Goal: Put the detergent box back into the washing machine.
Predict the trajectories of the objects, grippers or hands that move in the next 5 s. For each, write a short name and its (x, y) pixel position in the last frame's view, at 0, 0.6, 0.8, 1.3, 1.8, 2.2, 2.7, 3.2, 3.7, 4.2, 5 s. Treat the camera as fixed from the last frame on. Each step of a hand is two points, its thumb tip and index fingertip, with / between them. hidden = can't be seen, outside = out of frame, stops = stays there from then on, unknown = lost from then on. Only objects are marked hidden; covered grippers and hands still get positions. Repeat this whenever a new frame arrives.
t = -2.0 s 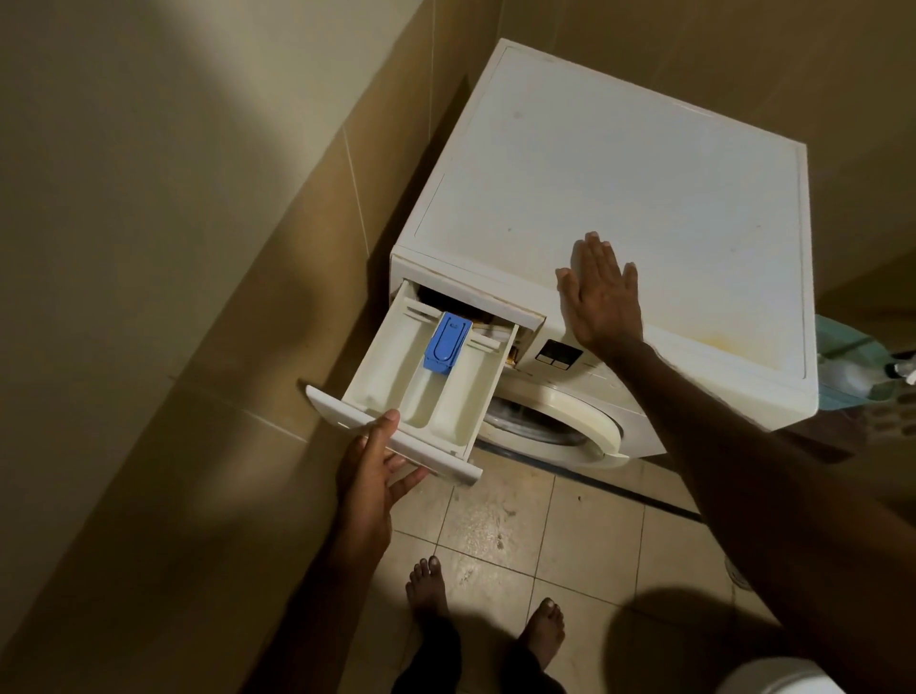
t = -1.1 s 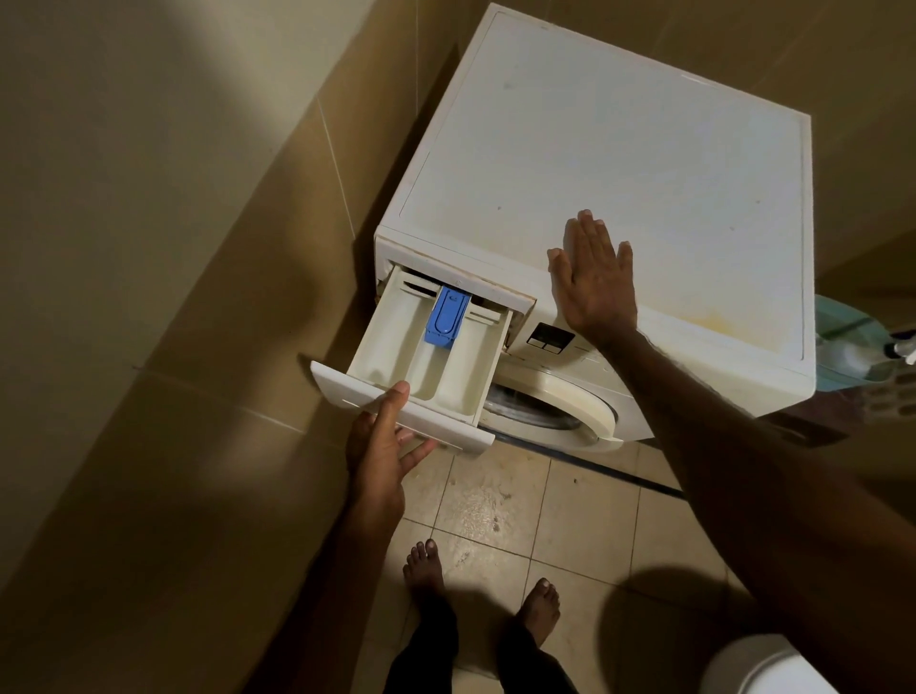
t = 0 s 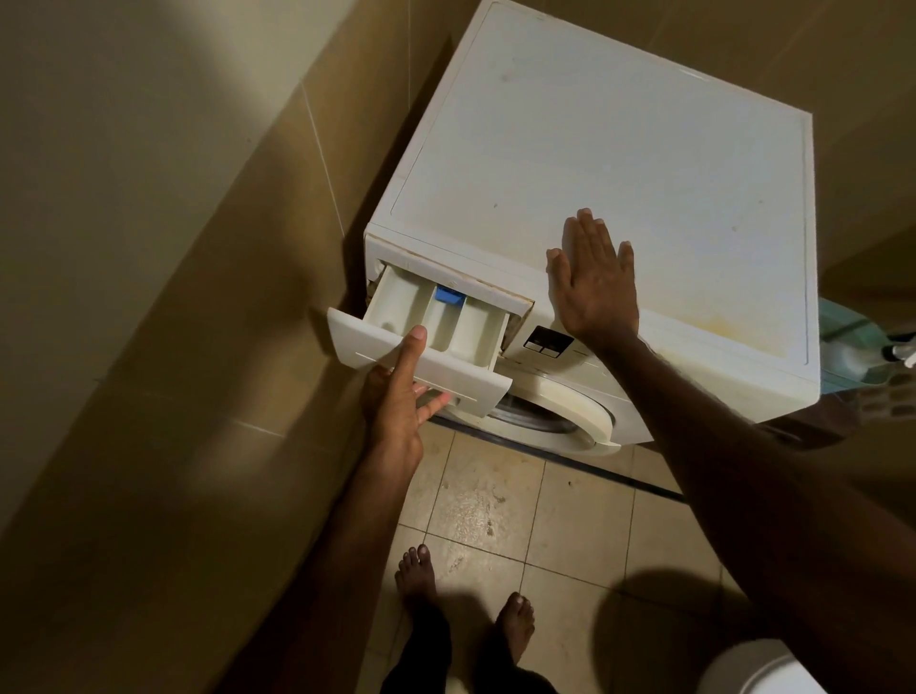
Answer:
white detergent drawer with blue insert: (428, 343) (445, 312) (446, 320) (427, 371) (396, 440) (416, 410) (448, 330) (447, 320) (416, 391) (407, 408) (446, 308)
left hand: (425, 341)/(408, 344) (444, 286)/(438, 290) (444, 281)/(443, 285) (425, 327)/(415, 317) (399, 388)/(390, 366) (411, 363)/(402, 346) (443, 286)/(438, 289) (444, 284)/(442, 278) (410, 378)/(397, 354) (404, 394)/(392, 365) (449, 281)/(445, 280)
right hand: (560, 254)/(579, 222) (569, 255)/(577, 227) (567, 257)/(574, 231) (566, 254)/(574, 230) (569, 257)/(576, 253) (566, 256)/(575, 247) (566, 257)/(574, 235) stops

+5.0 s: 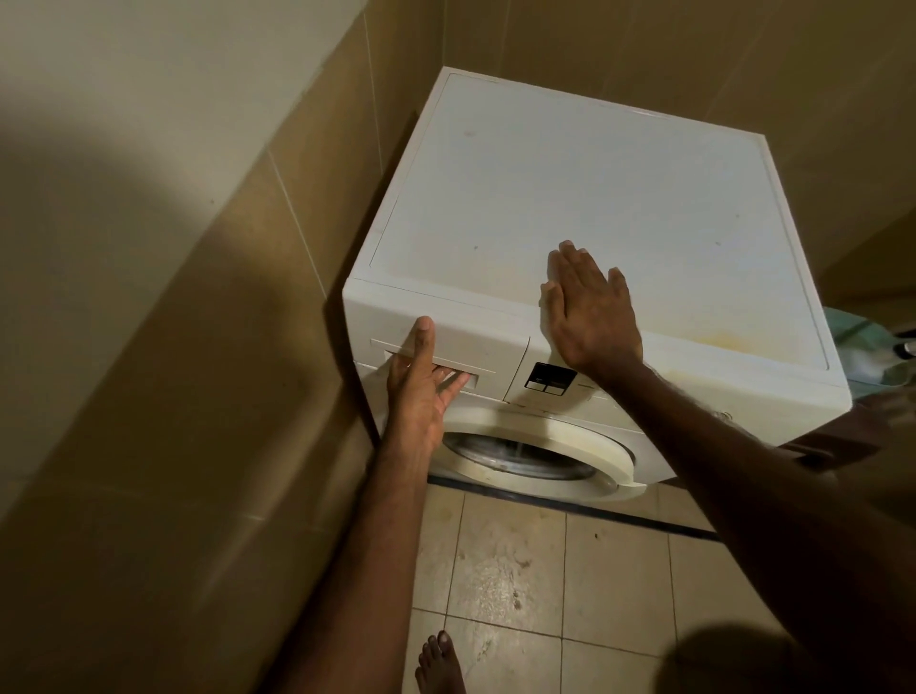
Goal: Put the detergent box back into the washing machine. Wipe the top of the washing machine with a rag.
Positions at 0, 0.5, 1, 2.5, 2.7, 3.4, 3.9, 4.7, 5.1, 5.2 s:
black and white checkered rag: hidden (835, 336) (835, 336) (781, 348) (787, 345) outside (912, 230) (839, 335) (817, 361) (793, 369)
left hand: (436, 326)/(433, 327) (430, 334)/(423, 336) (582, 318)/(564, 277) (792, 357)/(789, 327) (794, 356)/(789, 328) outside/(863, 206) outside/(915, 192) (580, 255)/(570, 215) stops
right hand: (556, 287)/(562, 261) (557, 281)/(562, 261) (668, 302)/(678, 281) (809, 353)/(804, 356) (810, 344)/(812, 348) outside outside (838, 369)/(847, 315) (813, 403)/(829, 348) (781, 405)/(790, 353)

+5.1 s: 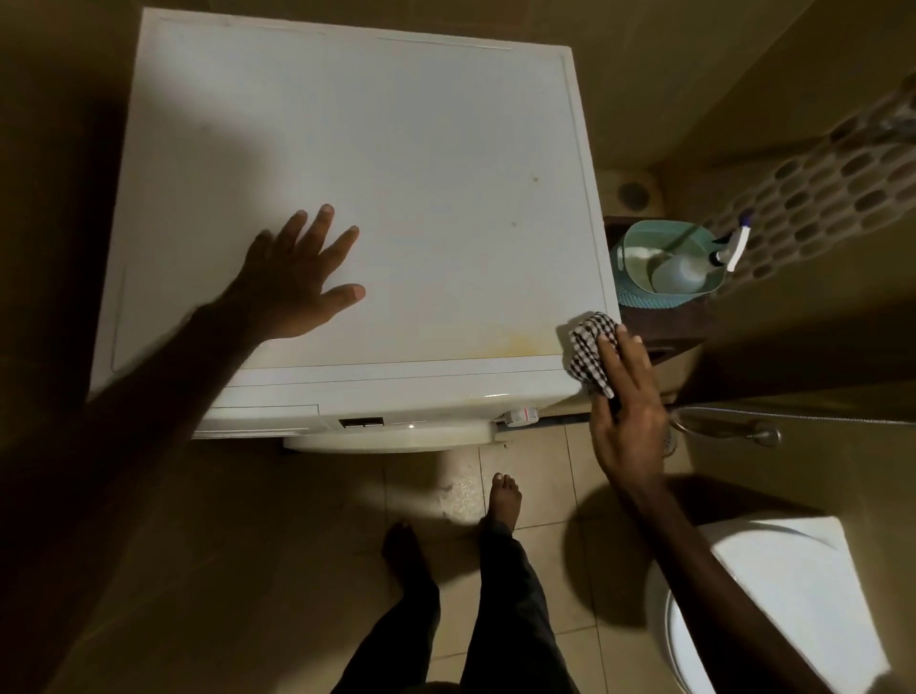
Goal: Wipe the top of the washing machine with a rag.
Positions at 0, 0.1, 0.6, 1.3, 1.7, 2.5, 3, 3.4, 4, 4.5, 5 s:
black and white checkered rag: (595, 353) (572, 370) (546, 352) (486, 375) (477, 362) (587, 339) (537, 360) (448, 366) (469, 373) (462, 374) (415, 373)
left hand: (358, 286)/(348, 228) (359, 285)/(349, 229) (359, 285)/(349, 228) (359, 285)/(347, 229) (359, 285)/(348, 230) (359, 285)/(348, 229) (358, 284)/(348, 228) (356, 290)/(347, 234) (305, 323)/(296, 265) (304, 320)/(297, 263) (288, 319)/(292, 265)
right hand: (595, 392)/(605, 339) (564, 407)/(570, 354) (521, 379)/(538, 349) (479, 400)/(493, 356) (451, 373)/(465, 329) (568, 353)/(588, 322) (532, 374)/(552, 333) (449, 386)/(460, 341) (460, 392)/(475, 350) (441, 398)/(449, 351) (408, 392)/(421, 349)

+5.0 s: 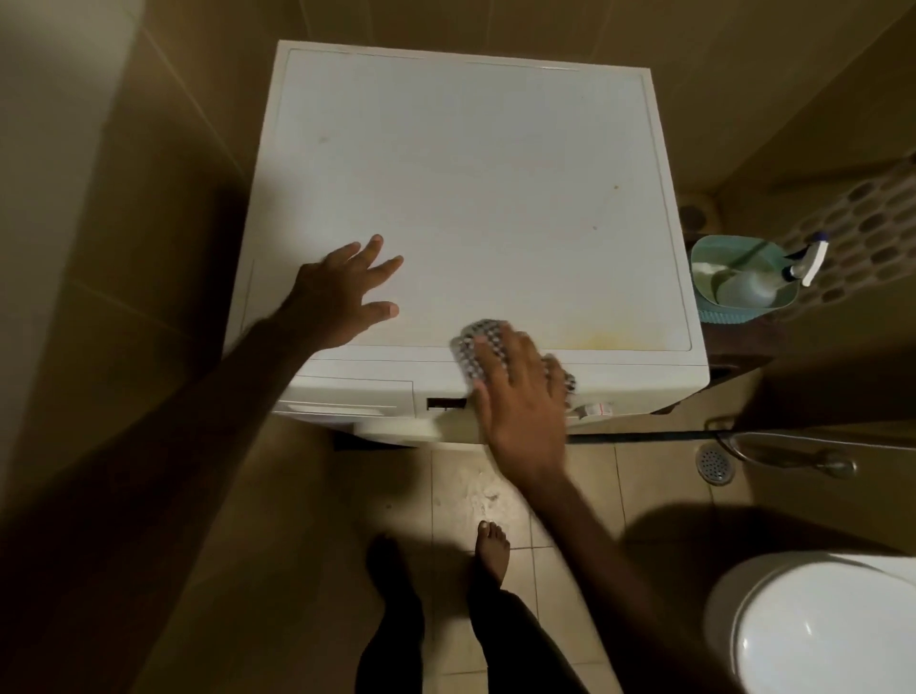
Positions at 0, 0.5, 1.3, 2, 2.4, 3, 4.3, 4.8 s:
black and white checkered rag: (501, 359) (450, 360) (333, 329) (280, 328) (273, 320) (284, 317) (297, 352) (446, 367)
left hand: (390, 303)/(394, 256) (282, 297)/(262, 249) (259, 296)/(255, 248) (213, 292)/(218, 278) (208, 291)/(215, 289) (212, 278)/(220, 266) (242, 255)/(263, 268) (422, 280)/(434, 264)
right hand: (494, 376)/(506, 338) (428, 381)/(442, 342) (299, 350)/(314, 307) (222, 350)/(230, 301) (211, 340)/(248, 282) (223, 334)/(238, 282) (246, 385)/(234, 344) (407, 384)/(425, 346)

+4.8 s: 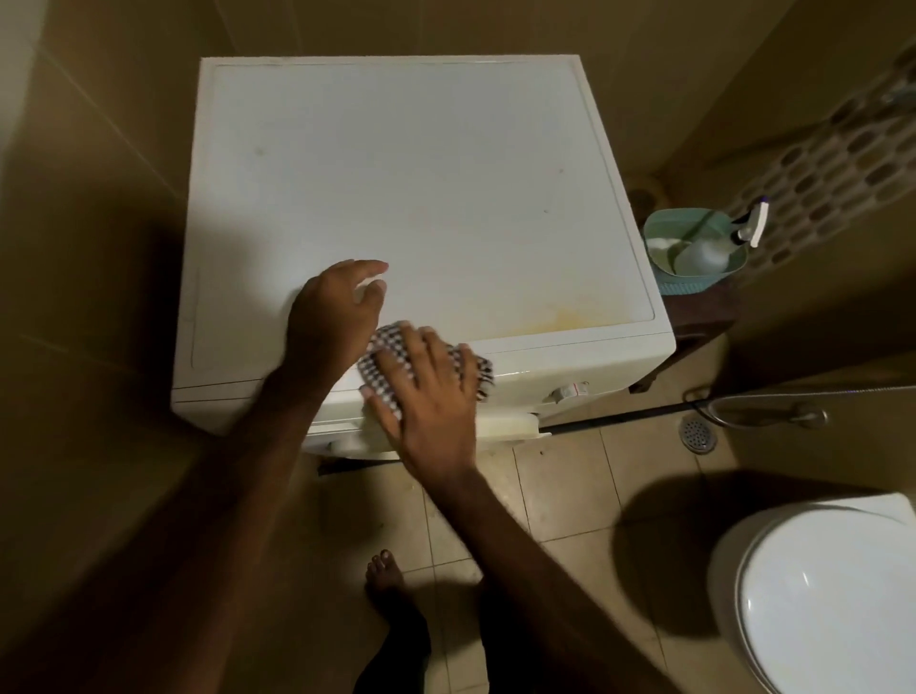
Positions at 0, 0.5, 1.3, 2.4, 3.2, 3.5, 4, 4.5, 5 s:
black and white checkered rag: (415, 368) (507, 354) (574, 282) (380, 312) (300, 353) (462, 315) (632, 292) (699, 228) (710, 222)
left hand: (379, 281)/(389, 264) (454, 286)/(454, 245) (465, 244)/(461, 226) (286, 249)/(307, 233) (267, 328)/(262, 315) (409, 308)/(394, 309) (597, 265)/(573, 278) (696, 217)/(687, 210) (701, 195)/(691, 198)
right hand: (377, 391)/(392, 349) (469, 366)/(493, 327) (548, 299)/(556, 255) (380, 335)/(375, 289) (283, 376)/(275, 336) (437, 337)/(440, 295) (615, 304)/(629, 269) (667, 252)/(713, 200) (735, 234)/(732, 225)

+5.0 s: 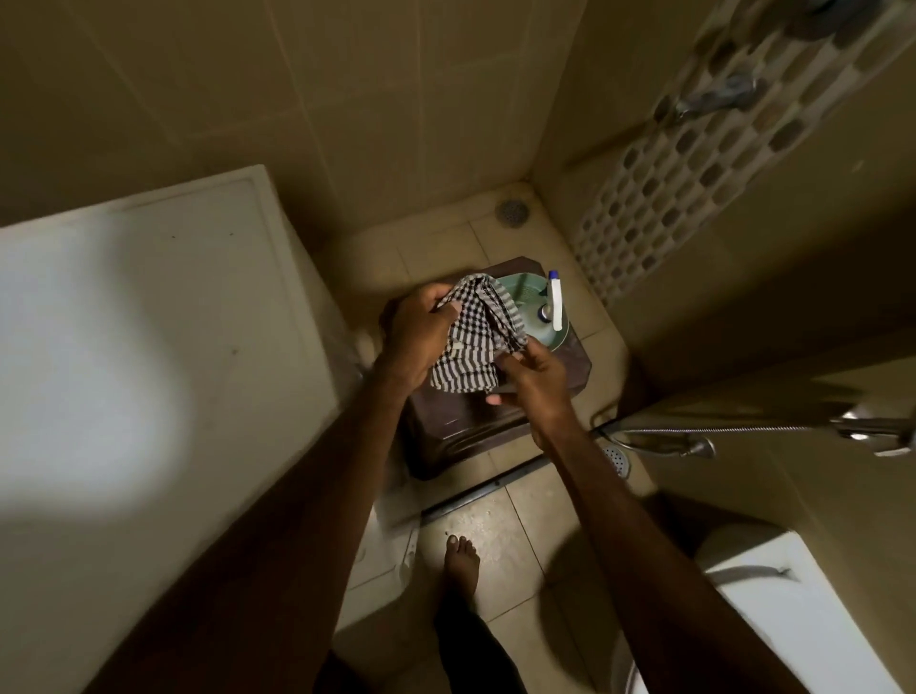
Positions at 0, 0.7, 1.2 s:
left hand: (458, 305)/(458, 301) (476, 333)/(473, 324) (458, 329)/(452, 303)

